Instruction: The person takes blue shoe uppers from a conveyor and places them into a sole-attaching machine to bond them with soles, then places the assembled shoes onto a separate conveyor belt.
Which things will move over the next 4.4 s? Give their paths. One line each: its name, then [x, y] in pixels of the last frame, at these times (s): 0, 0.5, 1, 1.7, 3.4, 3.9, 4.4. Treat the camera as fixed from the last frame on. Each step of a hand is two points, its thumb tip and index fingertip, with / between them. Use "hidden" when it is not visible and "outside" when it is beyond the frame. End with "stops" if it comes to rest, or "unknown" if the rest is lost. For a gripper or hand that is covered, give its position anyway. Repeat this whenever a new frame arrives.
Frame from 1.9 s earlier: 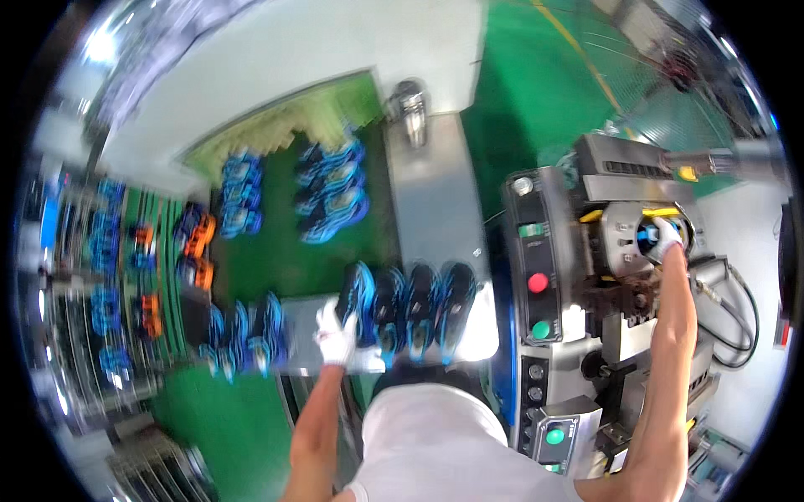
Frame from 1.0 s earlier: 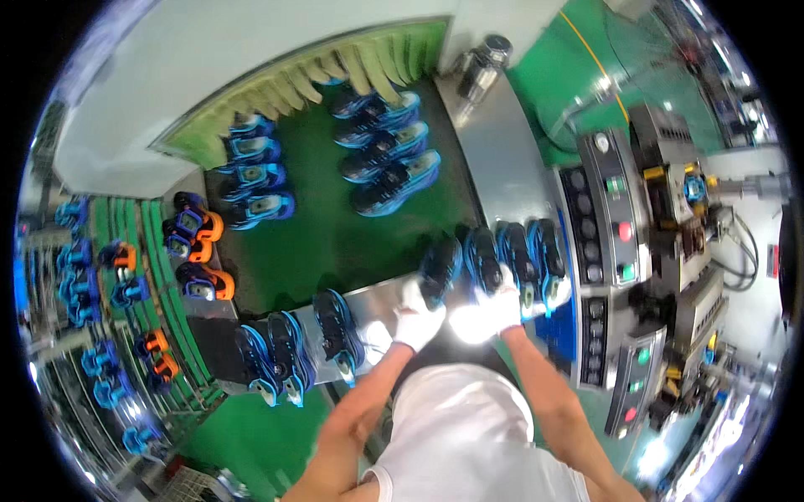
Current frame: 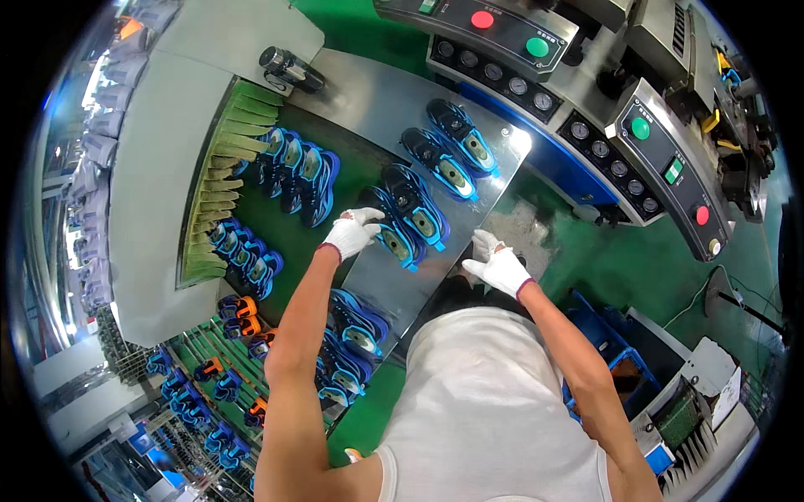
black and blue sneaker: [392, 230] [383, 219] [389, 219] [684, 409] hidden hidden hidden
black and blue sneaker: [416, 205] [410, 199] [425, 194] [636, 475] hidden hidden hidden
black and blue sneaker: [261, 274] [261, 274] [261, 274] [261, 274] [261, 274] [261, 274] [282, 268]
left hand: [377, 228]/[379, 218] [418, 238]/[375, 230] [379, 246]/[370, 226] [661, 414]/[694, 386] [535, 259]/[528, 232] [288, 287]/[269, 299] [251, 281]/[262, 280]
right hand: [465, 265]/[476, 232] [418, 236]/[430, 197] [445, 207]/[457, 195] [623, 471]/[621, 476] [648, 346]/[650, 328] [588, 239]/[592, 226] [545, 214]/[551, 203]

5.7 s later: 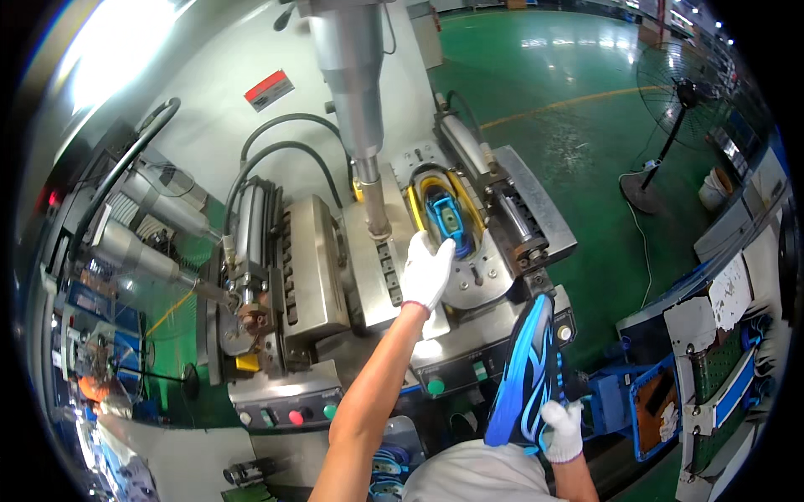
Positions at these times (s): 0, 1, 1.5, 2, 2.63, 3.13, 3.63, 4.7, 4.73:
black and blue sneaker: [447, 221] [386, 492] outside outside outside outside outside outside outside
black and blue sneaker: [530, 374] [461, 208] [452, 199] [439, 186] stops
left hand: [448, 244]/[420, 234] outside outside outside outside outside outside outside outside
right hand: [543, 410]/[543, 393] [438, 210]/[448, 211] [409, 281]/[410, 238] [389, 433]/[364, 411] [464, 490]/[443, 479] [472, 478]/[456, 464] outside outside outside/[418, 501]

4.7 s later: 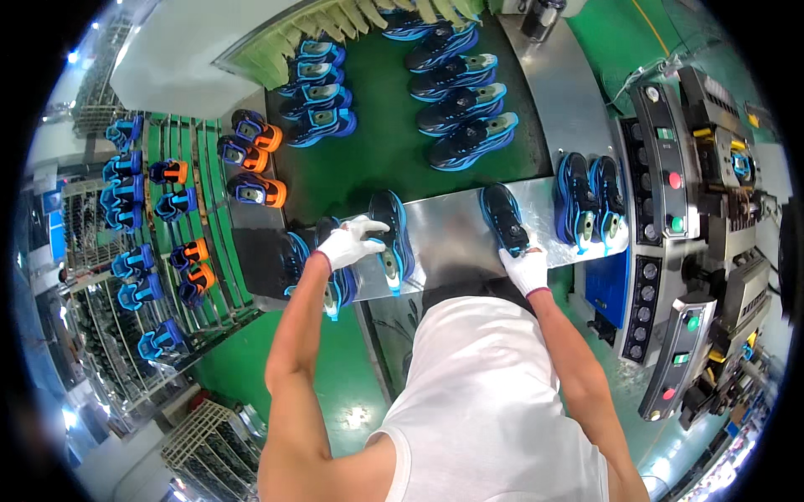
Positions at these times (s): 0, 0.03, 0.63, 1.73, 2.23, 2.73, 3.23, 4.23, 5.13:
black and blue sneaker: [391, 236] [391, 236] [485, 238] outside hidden hidden hidden hidden hidden
black and blue sneaker: [741, 164] [741, 164] [741, 164] [741, 164] [741, 164] [741, 164] [741, 164] [693, 125] [521, 193]
black and blue sneaker: [504, 220] [503, 219] [568, 292] outside hidden hidden hidden hidden hidden
black and blue sneaker: [474, 142] [474, 142] [474, 142] [474, 142] [474, 142] [489, 146] [721, 223] [763, 172] [747, 155]
left hand: [382, 250]/[384, 230] [382, 251]/[381, 228] [479, 265]/[469, 237] outside [448, 113]/[426, 108] [473, 123]/[464, 125] [764, 202]/[773, 187] [686, 134]/[687, 96] [534, 227]/[507, 203]
right hand: [503, 249]/[514, 234] [502, 251]/[514, 234] [558, 319]/[570, 308] outside [602, 358]/[605, 348] [602, 281]/[603, 271] [713, 243]/[702, 243] [754, 172]/[753, 174] [720, 175]/[735, 168]

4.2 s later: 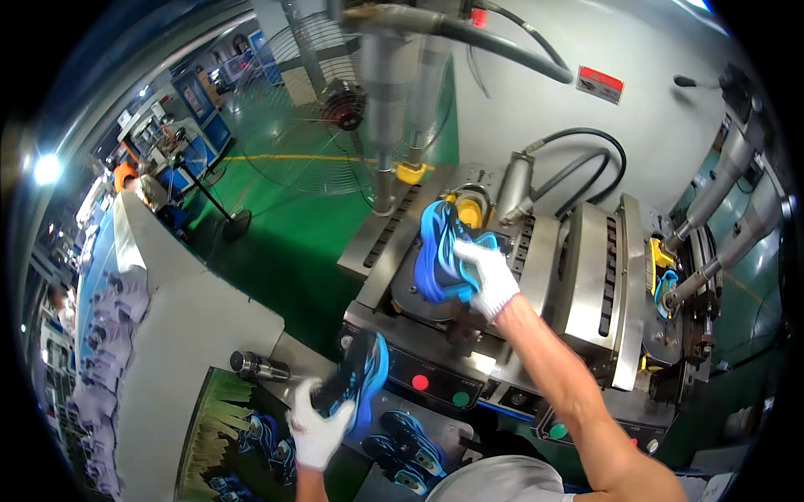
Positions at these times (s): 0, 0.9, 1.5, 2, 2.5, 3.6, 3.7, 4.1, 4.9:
black and blue sneaker: [396, 464] [396, 464] [388, 465] outside hidden hidden hidden hidden hidden
black and blue sneaker: [354, 380] [378, 480] [362, 491] outside hidden hidden hidden hidden hidden
black and blue sneaker: [450, 251] [410, 301] stops
black and blue sneaker: outside outside outside outside outside outside outside outside [598, 470]
left hand: [352, 404]/[322, 381] [402, 491]/[378, 491] outside/[358, 495] outside outside outside outside outside [627, 435]/[643, 406]
right hand: [460, 248]/[464, 245] [439, 327]/[448, 281] [412, 462]/[416, 440] outside unknown

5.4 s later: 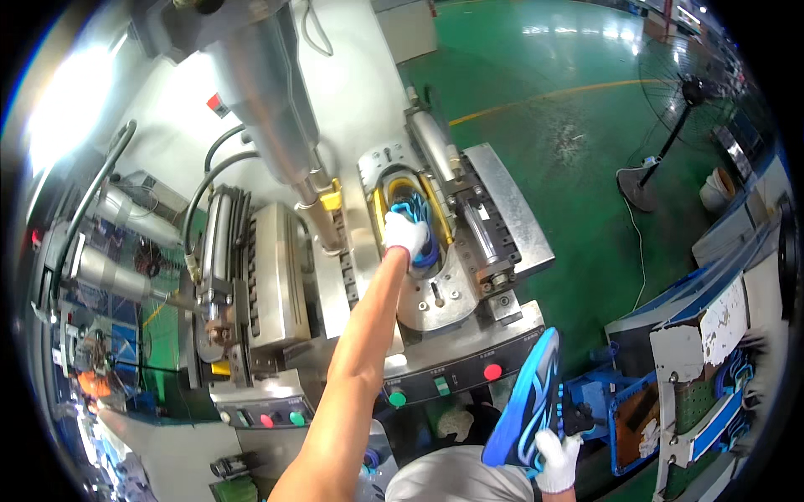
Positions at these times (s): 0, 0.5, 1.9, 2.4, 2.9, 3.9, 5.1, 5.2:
black and blue sneaker: [413, 226] [360, 417] [344, 471] stops
black and blue sneaker: [220, 292] [220, 292] [220, 292] [220, 292] [220, 292] [220, 292] [238, 287] [210, 309]
black and blue sneaker: [534, 404] [419, 219] [417, 195] stops
black and blue sneaker: hidden hidden outside outside outside [304, 428] [316, 366] [286, 356]
left hand: [416, 220]/[402, 220] [355, 453]/[339, 428] outside outside outside [211, 388]/[191, 374] [238, 285]/[225, 272] [215, 316]/[198, 303]
right hand: [539, 434]/[545, 415] [414, 217]/[429, 209] [392, 463]/[378, 435] outside/[321, 486] [395, 462]/[381, 437] [335, 446]/[328, 418] [345, 389]/[350, 360] [316, 372]/[320, 349]

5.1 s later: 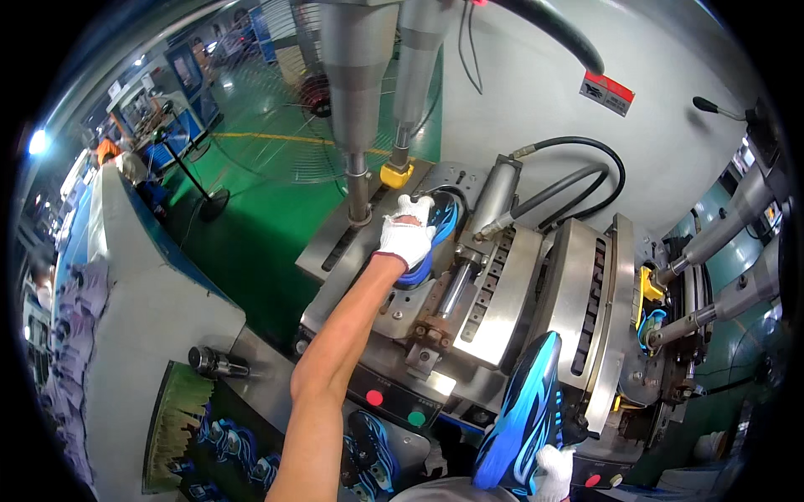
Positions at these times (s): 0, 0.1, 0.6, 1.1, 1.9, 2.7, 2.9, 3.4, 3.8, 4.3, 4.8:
black and blue sneaker: [352, 468] [352, 468] [352, 468] [352, 468] [347, 469] outside outside hidden hidden hidden hidden
black and blue sneaker: [428, 235] [408, 241] [291, 464] [313, 479] outside outside outside outside hidden hidden hidden
black and blue sneaker: [528, 414] [512, 389] [436, 239] [454, 222] [355, 313] hidden hidden hidden hidden hidden hidden
left hand: [427, 232]/[424, 206] [401, 251]/[393, 218] [306, 476]/[288, 463] [343, 494]/[311, 484] outside outside outside outside outside outside outside
right hand: [537, 448]/[539, 419] [517, 417]/[522, 393] [447, 218]/[452, 218] [443, 209]/[446, 204] [374, 471]/[364, 441] outside unknown

